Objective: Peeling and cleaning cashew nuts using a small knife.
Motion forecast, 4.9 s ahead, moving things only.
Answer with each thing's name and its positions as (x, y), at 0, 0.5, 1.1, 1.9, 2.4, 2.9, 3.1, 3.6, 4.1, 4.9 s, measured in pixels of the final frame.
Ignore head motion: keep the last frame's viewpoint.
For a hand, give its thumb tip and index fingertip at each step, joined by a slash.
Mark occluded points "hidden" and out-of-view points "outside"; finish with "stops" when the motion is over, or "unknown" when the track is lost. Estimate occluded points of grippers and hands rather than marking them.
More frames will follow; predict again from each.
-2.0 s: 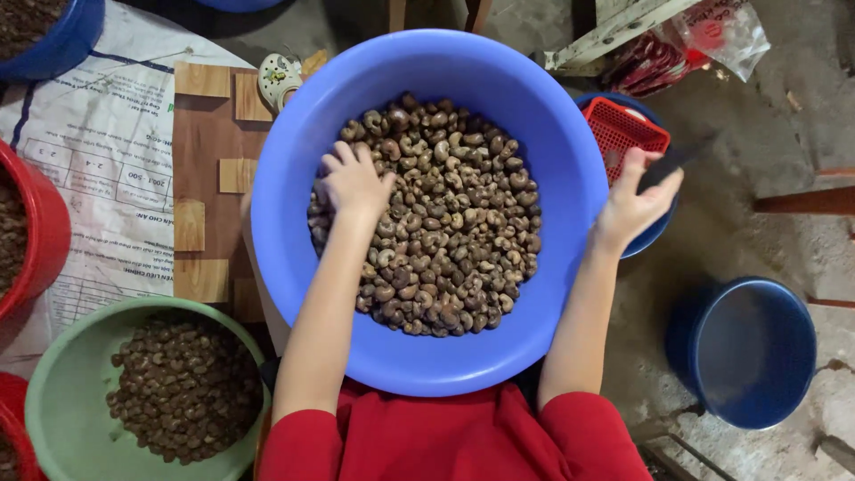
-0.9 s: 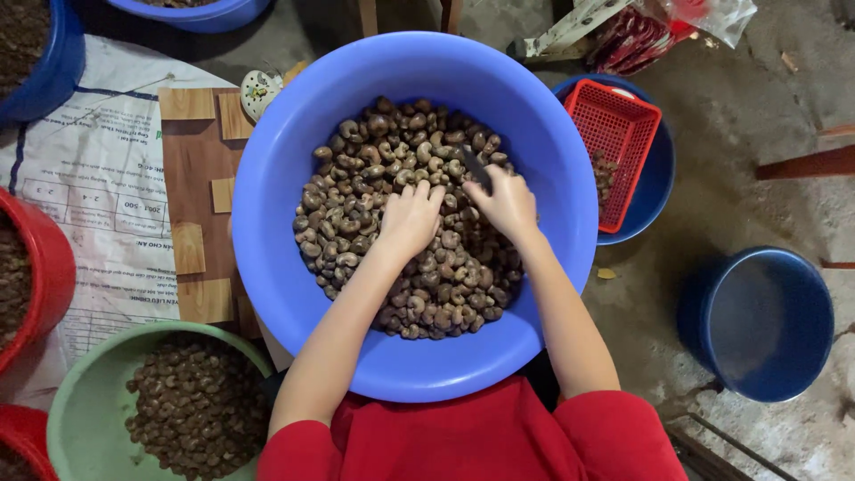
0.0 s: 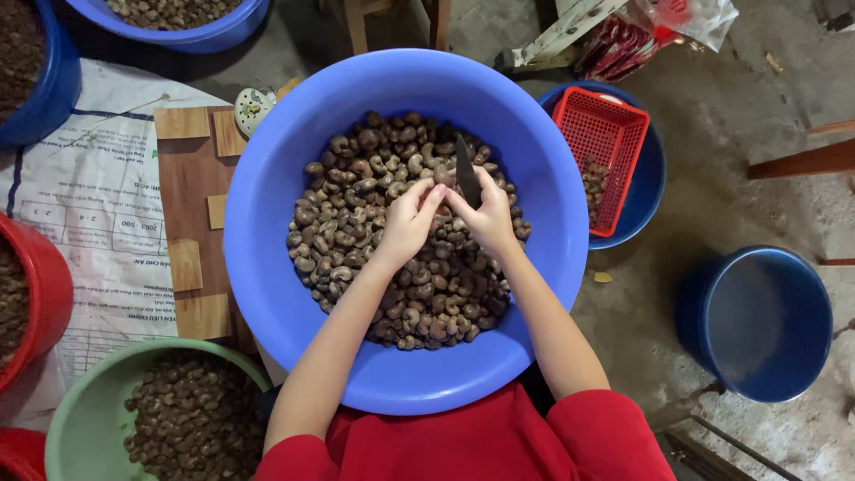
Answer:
small dark knife: (466, 171) (462, 179) (450, 193) (475, 172) (445, 181) (459, 174) (462, 176) (464, 181) (462, 187) (602, 150)
brown cashew nut: (442, 180) (429, 177) (437, 180) (448, 189) (419, 182) (429, 185) (446, 204) (441, 187) (441, 188) hidden
left hand: (440, 191)/(447, 189) (428, 189)/(433, 184) (436, 195)/(430, 177) (441, 205)/(444, 185) (418, 191)/(416, 177) (420, 196)/(424, 182) (441, 218)/(445, 200) (441, 201)/(446, 194) (440, 201)/(440, 195) (424, 218)/(411, 205)
right hand: (445, 193)/(451, 172) (469, 188)/(472, 190) (459, 197)/(466, 200) (456, 192)/(457, 184) (458, 194)/(468, 204) (465, 188)/(479, 199) (448, 205)/(452, 187) (465, 195)/(468, 187) (471, 196)/(471, 191) (563, 151)/(587, 153)

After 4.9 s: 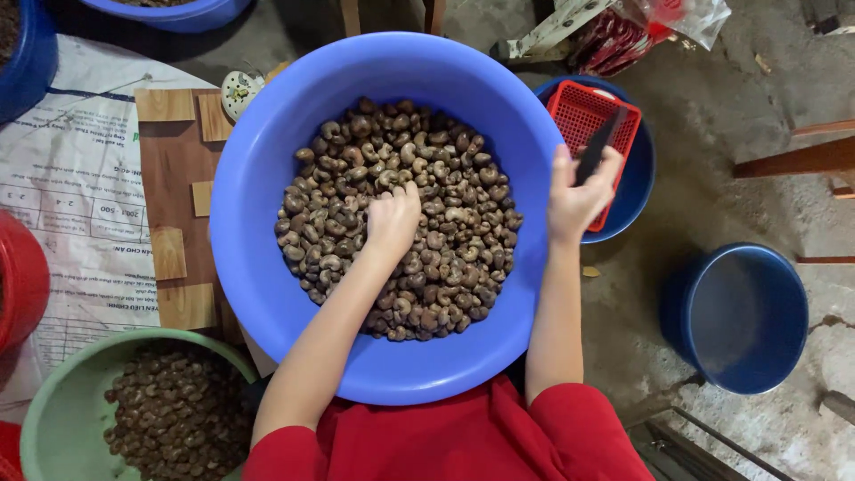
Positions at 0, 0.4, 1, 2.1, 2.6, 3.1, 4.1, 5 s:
small dark knife: (598, 144) (461, 164) (456, 173) (484, 143) (456, 165) (460, 163) (459, 166) hidden
brown cashew nut: hidden (431, 172) (423, 176) (459, 164) (433, 155) (431, 170) (436, 158) (595, 145)
left hand: (417, 209)/(404, 196) (424, 172)/(432, 162) (425, 187)/(422, 167) (449, 197)/(455, 190) (431, 174)/(440, 172) (427, 191)/(423, 172) (438, 179)/(432, 162) (475, 203)/(479, 184)
right hand: (560, 144)/(583, 147) (469, 181)/(468, 176) (464, 187)/(468, 187) (469, 168)/(459, 165) (455, 182)/(463, 196) (469, 176)/(473, 183) (465, 175)/(469, 180) (563, 195)/(561, 198)

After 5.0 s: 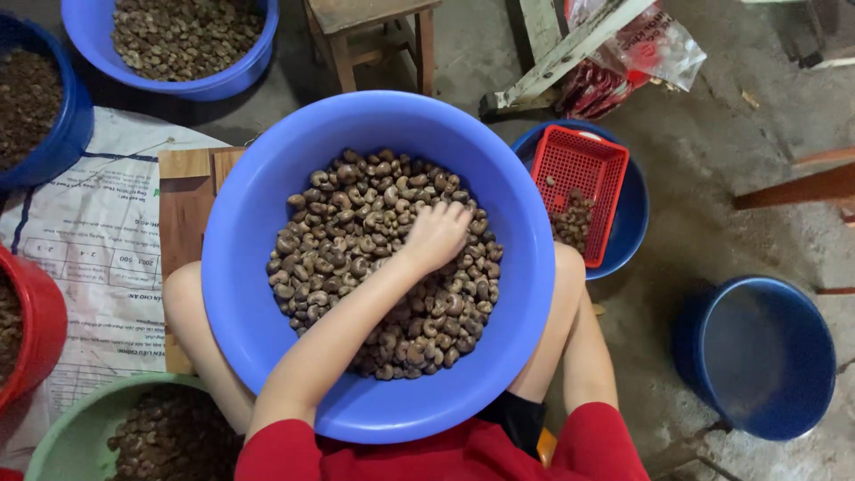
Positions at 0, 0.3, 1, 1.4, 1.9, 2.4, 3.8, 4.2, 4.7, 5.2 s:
small dark knife: hidden hidden hidden hidden hidden (445, 226) (420, 187) (430, 192) (402, 204) (416, 194)
brown cashew nut: hidden hidden hidden hidden hidden (359, 168) (407, 213) (408, 217) (396, 209) (380, 204)
left hand: (460, 233)/(462, 214) (364, 170)/(350, 169) (156, 326)/(180, 327) (351, 215)/(354, 205) (350, 208)/(348, 195) (357, 177)/(360, 171) (391, 226)/(398, 210) (397, 223)/(410, 232) (392, 219)/(404, 217) (377, 215)/(387, 217)
right hand: (542, 221)/(542, 224) (537, 215)/(539, 216) (536, 272)/(540, 264) (547, 257)/(553, 243) (555, 252)/(560, 233) (476, 241)/(482, 245) (422, 206)/(411, 203) (419, 217)/(416, 204) (410, 214)/(400, 192) (430, 209)/(426, 203)

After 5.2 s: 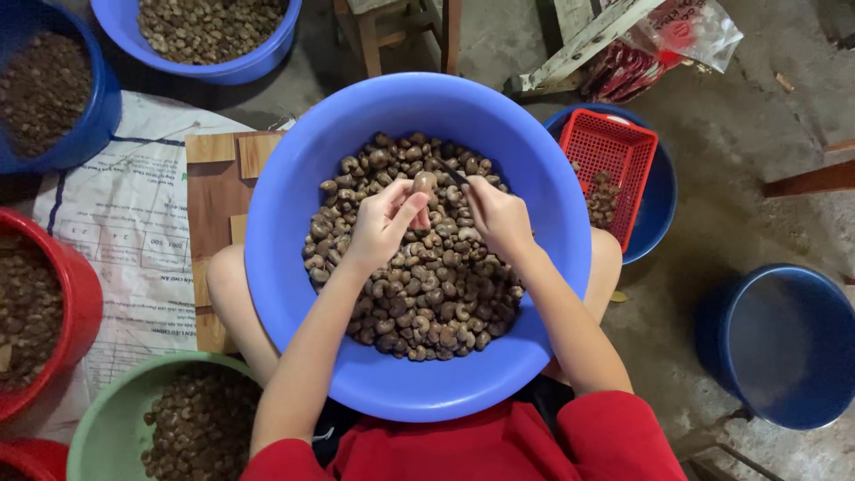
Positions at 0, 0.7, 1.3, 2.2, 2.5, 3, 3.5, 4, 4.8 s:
small dark knife: (454, 176) (454, 181) (462, 176) (461, 174) (452, 189) (473, 178) (457, 181) (465, 172) (514, 150)
brown cashew nut: (425, 184) (429, 191) (445, 214) (426, 181) (427, 185) (450, 203) (433, 186) (462, 200) hidden
left hand: (423, 196)/(431, 198) (427, 208)/(432, 209) (445, 228)/(441, 205) (420, 192)/(431, 185) (424, 195)/(427, 191) (452, 221)/(443, 204) (435, 204)/(422, 225) (453, 224)/(445, 215) (464, 254)/(477, 227)
right hand: (468, 191)/(464, 185) (472, 196)/(464, 186) (448, 202)/(447, 193) (468, 186)/(473, 189) (457, 199)/(461, 201) (454, 203)/(455, 188) (464, 190)/(470, 197) (448, 204)/(449, 187) (489, 161)/(505, 146)

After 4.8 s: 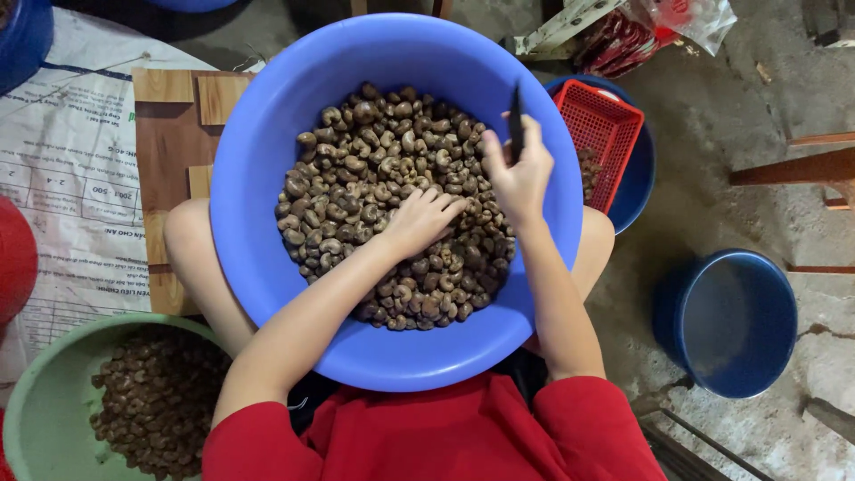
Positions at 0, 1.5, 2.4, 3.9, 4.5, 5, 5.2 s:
small dark knife: (516, 123) (448, 148) (478, 161) (475, 148) (446, 158) (568, 119) (673, 135)
brown cashew nut: hidden (415, 148) (452, 178) (444, 171) (426, 153) (575, 139) (619, 134)
left hand: (447, 228)/(462, 201) (415, 156)/(411, 135) (439, 179)/(457, 188) (451, 190)/(452, 157) (427, 166)/(426, 151) (471, 231)/(464, 198) (473, 311)/(497, 285)
right hand: (487, 132)/(506, 117) (461, 163)/(468, 170) (451, 177)/(448, 163) (454, 175)/(457, 163) (450, 171)/(450, 174) (538, 116)/(542, 115) (646, 125)/(678, 131)

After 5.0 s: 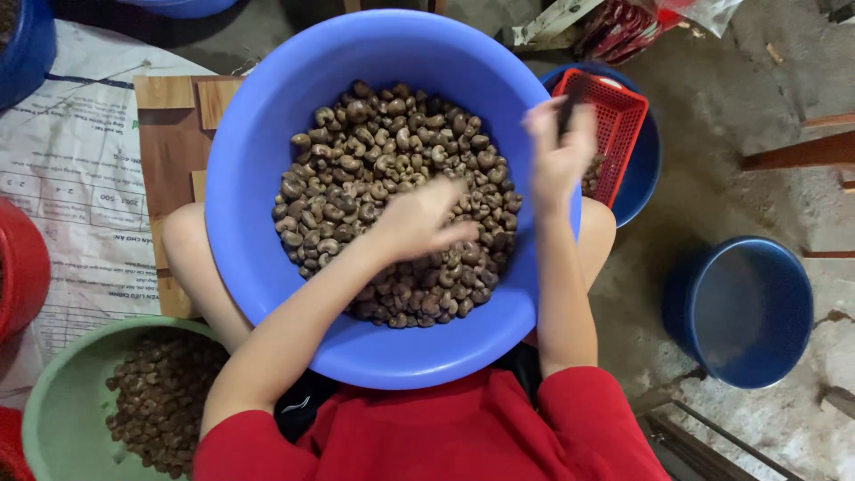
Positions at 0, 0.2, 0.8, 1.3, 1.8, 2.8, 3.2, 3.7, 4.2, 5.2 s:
small dark knife: (568, 107) (678, 120) (598, 103) (526, 109) (458, 129) (453, 138) (470, 143) (480, 140) (467, 143) (478, 133)
brown cashew nut: (576, 127) (622, 121) hidden hidden hidden hidden hidden hidden hidden hidden
brown cashew nut: hidden hidden hidden hidden (421, 138) (419, 137) (449, 164) (459, 169) (425, 146) (451, 171)
left hand: (473, 224)/(464, 191) (477, 304)/(501, 278) (388, 140)/(385, 133) (434, 195)/(430, 189) (423, 155)/(419, 130) (422, 146)/(417, 134) (444, 173)/(447, 159) (444, 169)/(461, 178) (427, 156)/(431, 156) (456, 186)/(456, 153)
right hand: (538, 105)/(541, 103) (649, 111)/(683, 115) (577, 105)/(580, 106) (514, 118)/(519, 114) (464, 154)/(467, 139) (465, 157)/(465, 155) (458, 163)/(456, 153) (468, 165)/(458, 151) (468, 163)/(467, 158) (462, 170)/(463, 160)

